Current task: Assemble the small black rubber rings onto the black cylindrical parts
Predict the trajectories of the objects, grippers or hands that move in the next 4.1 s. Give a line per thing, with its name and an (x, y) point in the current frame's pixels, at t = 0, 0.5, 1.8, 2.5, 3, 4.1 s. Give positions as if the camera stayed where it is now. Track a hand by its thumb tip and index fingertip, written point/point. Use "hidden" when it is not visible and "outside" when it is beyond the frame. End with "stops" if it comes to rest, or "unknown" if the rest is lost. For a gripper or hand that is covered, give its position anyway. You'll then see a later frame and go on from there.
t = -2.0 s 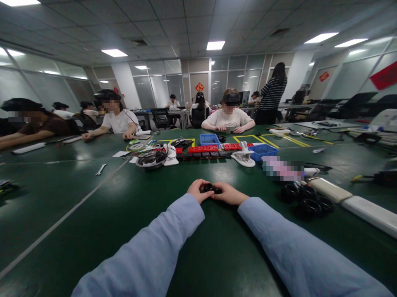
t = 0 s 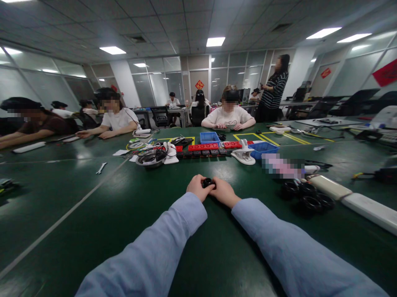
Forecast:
black cylindrical ring part: (208, 184) (209, 188) (206, 184) (209, 188) (210, 187) (209, 192)
left hand: (212, 187)/(206, 182) (211, 191)/(208, 185) (211, 186)/(206, 181) (212, 191)/(210, 183) (211, 191)/(211, 183) (211, 196)/(210, 188)
right hand: (209, 190)/(212, 187) (210, 197)/(207, 190) (209, 189)/(211, 186) (211, 197)/(206, 189) (211, 197)/(208, 190) (210, 202)/(206, 194)

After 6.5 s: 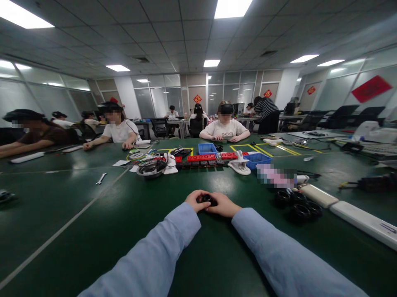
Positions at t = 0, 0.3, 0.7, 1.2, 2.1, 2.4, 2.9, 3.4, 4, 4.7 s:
left hand: (209, 204)/(209, 195) (210, 204)/(209, 194) (210, 203)/(208, 194) (209, 203)/(207, 195) (211, 209)/(207, 201) (210, 213)/(208, 204) (210, 216)/(208, 198) (210, 213)/(204, 204) (208, 211)/(207, 201) (211, 208)/(207, 203)

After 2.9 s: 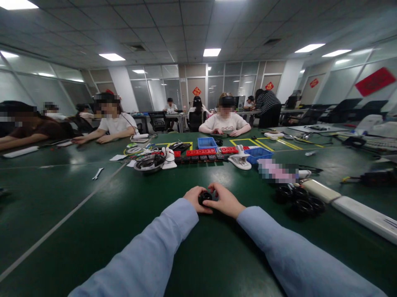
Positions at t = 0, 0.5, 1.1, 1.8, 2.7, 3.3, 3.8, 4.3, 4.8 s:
black cylindrical ring part: (207, 198) (207, 198) (209, 196) (209, 196) (209, 197) (209, 197) (210, 203) (209, 196) (211, 205)
left hand: (210, 212)/(208, 194) (210, 209)/(203, 200) (208, 207)/(207, 197) (211, 203)/(206, 199) (210, 205)/(208, 196) (212, 207)/(208, 198) (210, 213)/(209, 202) (214, 205)/(207, 200) (212, 216)/(211, 204)
right hand: (206, 202)/(209, 191) (207, 202)/(207, 195) (212, 200)/(209, 193) (208, 200)/(210, 193) (212, 201)/(209, 191) (212, 203)/(208, 194) (216, 209)/(208, 200) (211, 201)/(207, 191) (216, 212)/(207, 201)

